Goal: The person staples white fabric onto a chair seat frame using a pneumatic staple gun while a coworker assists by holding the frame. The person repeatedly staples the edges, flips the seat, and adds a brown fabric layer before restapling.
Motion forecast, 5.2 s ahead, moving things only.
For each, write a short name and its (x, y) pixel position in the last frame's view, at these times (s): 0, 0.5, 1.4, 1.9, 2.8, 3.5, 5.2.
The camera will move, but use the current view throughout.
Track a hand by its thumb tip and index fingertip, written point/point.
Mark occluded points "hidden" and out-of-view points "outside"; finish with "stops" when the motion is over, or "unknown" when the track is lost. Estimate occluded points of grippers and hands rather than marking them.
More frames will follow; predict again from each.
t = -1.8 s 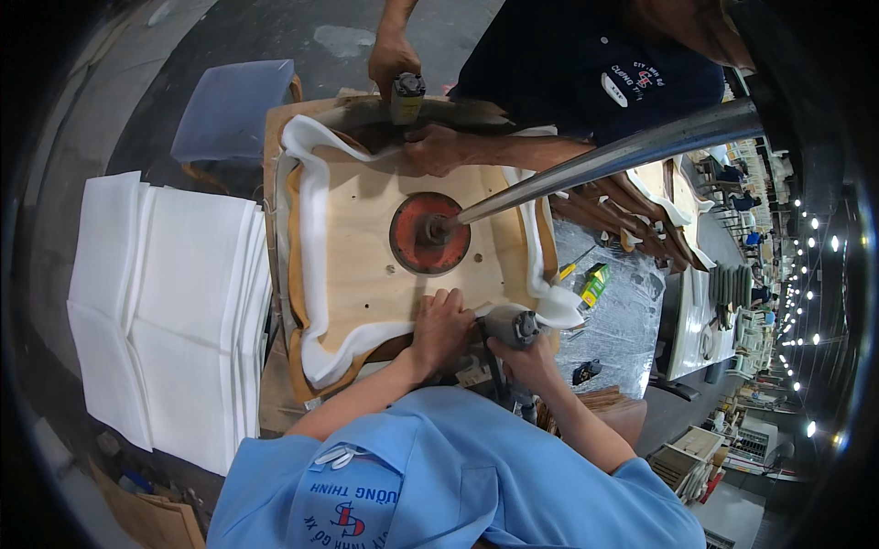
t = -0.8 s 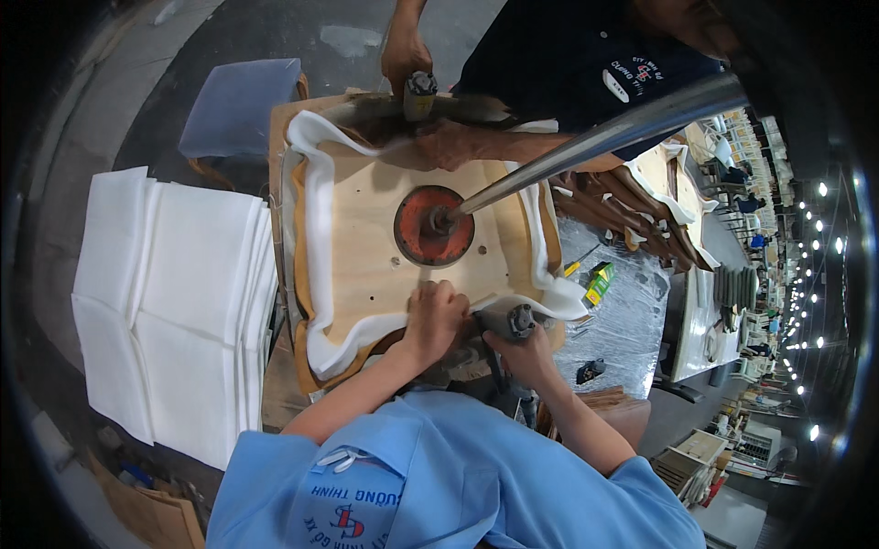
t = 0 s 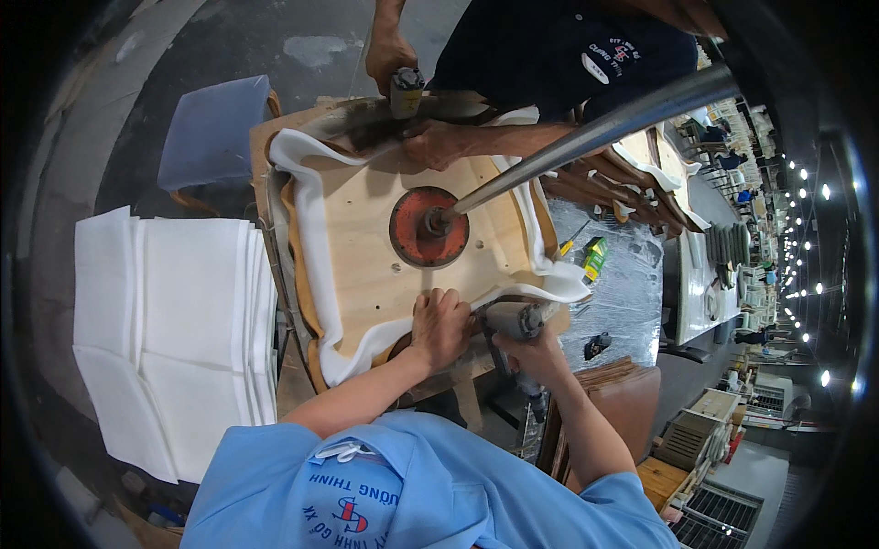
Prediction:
gray pneumatic staple gun: (514, 321) (509, 318) (497, 329) (490, 332) (481, 334) (479, 338) (450, 351)
left hand: (470, 321)/(465, 318) (463, 324)/(457, 319) (460, 324)/(452, 318) (449, 328)/(441, 318) (437, 322)/(437, 312) (440, 372)/(441, 339) (323, 341)/(301, 313)
right hand: (496, 336)/(500, 329) (491, 332)/(499, 327) (479, 344)/(485, 336) (472, 348)/(477, 335) (458, 348)/(469, 336) (456, 352)/(463, 346) (431, 369)/(452, 327)

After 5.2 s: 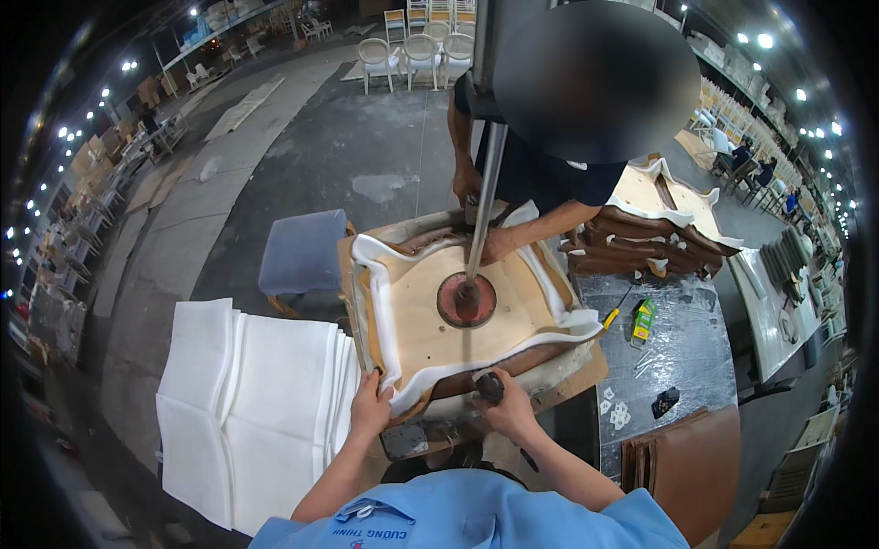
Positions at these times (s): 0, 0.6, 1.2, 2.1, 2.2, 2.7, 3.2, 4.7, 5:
gray pneumatic staple gun: (489, 387) (501, 384) (552, 388) (556, 415) (555, 412) (553, 409) (551, 391) (540, 365) (531, 388)
left hand: (390, 386)/(374, 368) (398, 395)/(388, 368) (436, 441)/(444, 415) (483, 400)/(486, 386) (498, 397)/(500, 385) (508, 390)/(503, 383) (515, 376)/(508, 374) (510, 356)/(505, 356) (463, 394)/(456, 386)
right hand: (474, 402)/(490, 369) (485, 396)/(500, 367) (528, 398)/(552, 373) (536, 422)/(557, 397) (535, 419)/(556, 393) (534, 416)/(554, 390) (534, 400)/(540, 391) (522, 375)/(531, 369) (514, 399)/(529, 381)

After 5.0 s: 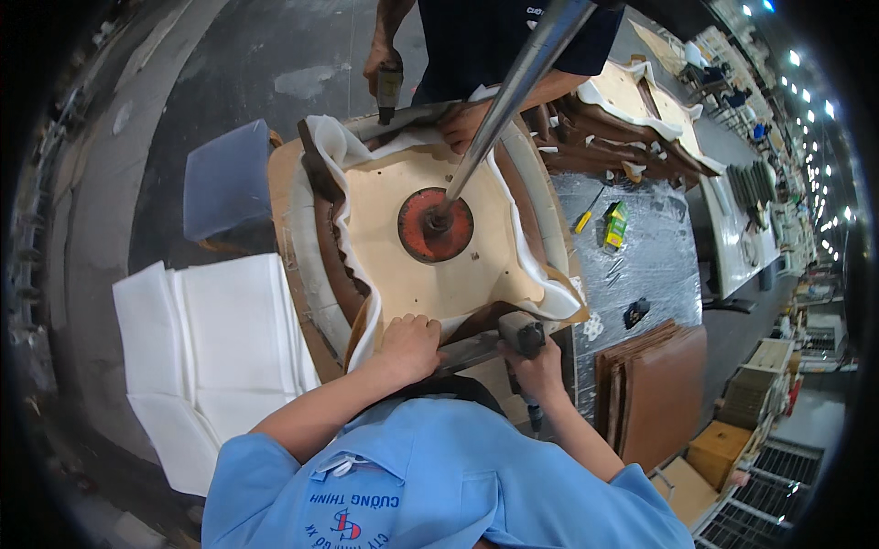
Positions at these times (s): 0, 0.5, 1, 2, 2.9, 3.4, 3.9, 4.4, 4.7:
gray pneumatic staple gun: (521, 334) (522, 334) (492, 348) (519, 349) (527, 304) (523, 307) (518, 310) (516, 308) (508, 314)
left hand: (443, 345)/(433, 335) (429, 344)/(420, 338) (436, 333)/(426, 335) (470, 321)/(465, 307) (496, 307)/(490, 303) (490, 313)/(485, 309) (486, 317)/(481, 311) (479, 318)/(472, 310) (481, 319)/(473, 312)
right hand: (503, 348)/(516, 323) (501, 345)/(520, 318) (468, 361)/(480, 342) (493, 353)/(502, 349) (507, 316)/(515, 318) (502, 318)/(510, 315) (497, 322)/(505, 317) (494, 324)/(505, 320) (488, 328)/(499, 323)

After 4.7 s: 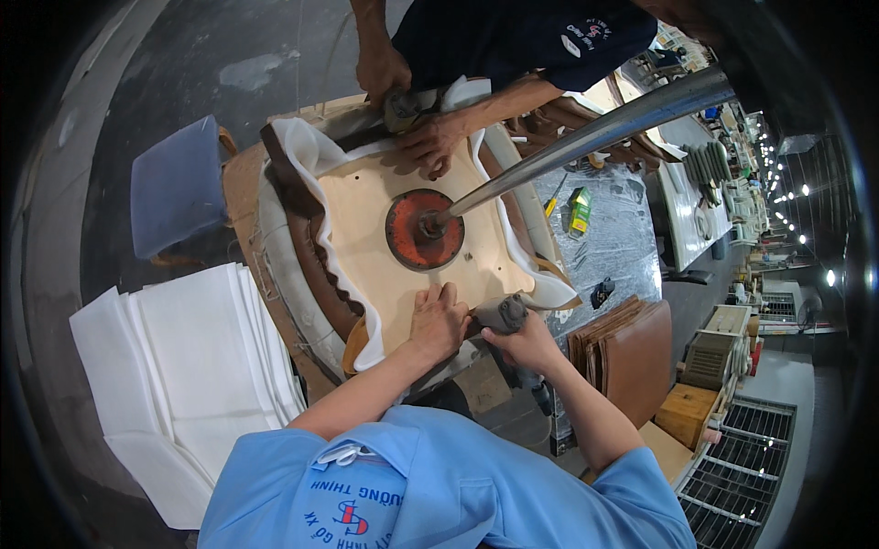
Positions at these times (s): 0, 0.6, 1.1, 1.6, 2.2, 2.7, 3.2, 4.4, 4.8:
gray pneumatic staple gun: (501, 316) (496, 316) (493, 320) (493, 322) (491, 321) (485, 328) (487, 323) (565, 329) (574, 300)
left hand: (470, 320)/(461, 314) (463, 322)/(455, 314) (454, 326)/(449, 316) (448, 325)/(445, 320) (454, 365)/(452, 345) (451, 363)/(453, 337) (458, 360)/(457, 332) (450, 371)/(457, 335) (445, 373)/(458, 336)
right hand: (484, 332)/(492, 325) (477, 334)/(484, 325) (473, 340)/(482, 334) (472, 342)/(480, 338) (469, 339)/(477, 339) (465, 346)/(469, 342) (469, 344)/(472, 337) (562, 307)/(561, 311) (576, 283)/(573, 286)

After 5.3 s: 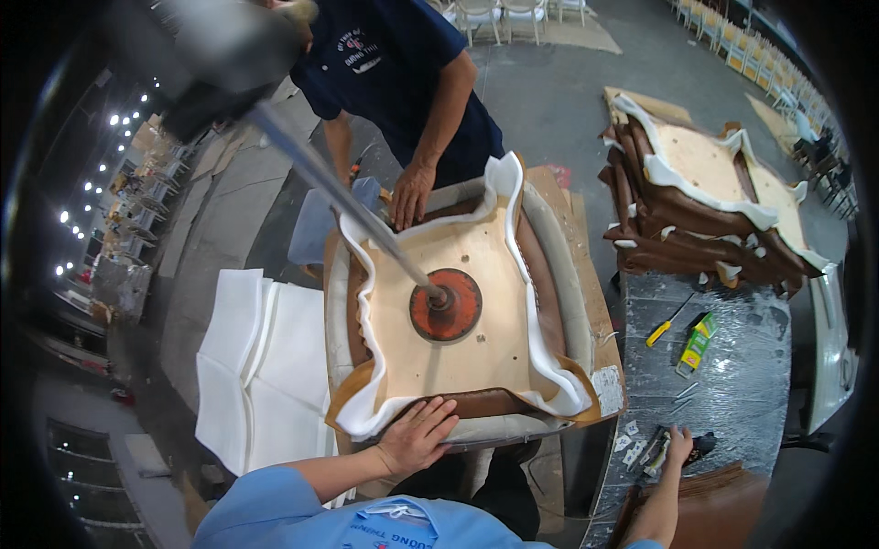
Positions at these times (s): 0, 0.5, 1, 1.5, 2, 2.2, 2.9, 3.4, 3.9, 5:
plywood chair seat with white padding and brown cover: (446, 313) (438, 320) (419, 321) (384, 335) hidden hidden hidden hidden hidden hidden
gray padded swivel seat mold with yellow center: (457, 318) (457, 323) (455, 323) (448, 322) (472, 334) (472, 334) (472, 334) (472, 334) (470, 346) (510, 348)
brown leather sheet with tan backing: (707, 511) (707, 511) (707, 511) (707, 511) (707, 511) (707, 511) (700, 539) (701, 529) (713, 504) outside
left hand: (446, 448)/(456, 417) (438, 443)/(443, 416) (436, 439)/(443, 415) (430, 439)/(439, 415) (441, 437)/(452, 414) (440, 444)/(453, 418) (499, 415)/(494, 389) (516, 403)/(511, 377) (563, 447)/(566, 437) (547, 441)/(551, 434)
right hand: (674, 418)/(683, 418) (566, 342)/(592, 330) (566, 342)/(593, 332) (581, 342)/(590, 338) (600, 375)/(605, 363) (590, 438)/(597, 430) (701, 499)/(711, 489) (704, 502)/(715, 494) (720, 488)/(728, 488) (723, 500)/(723, 502)

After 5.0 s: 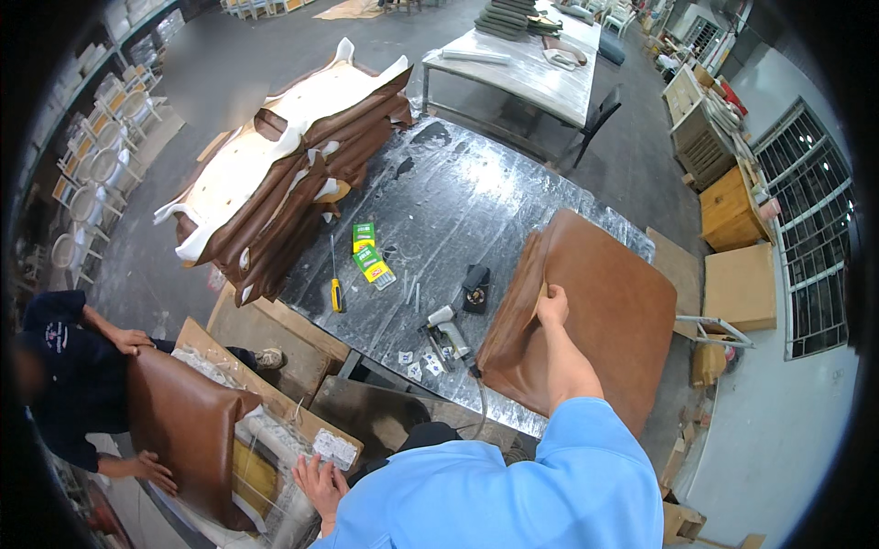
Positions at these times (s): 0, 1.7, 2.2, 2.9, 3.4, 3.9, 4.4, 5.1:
gray padded swivel seat mold with yellow center: (240, 464) (201, 509) (203, 540) outside outside outside outside hidden
brown leather sheet with tan backing: (597, 316) hidden (467, 353) outside hidden hidden hidden outside
left hand: (335, 467)/(330, 461) (328, 476)/(312, 467) (330, 506)/(313, 497) (371, 536)/(304, 521) (282, 532)/(224, 540) outside outside (147, 525)/(143, 518)

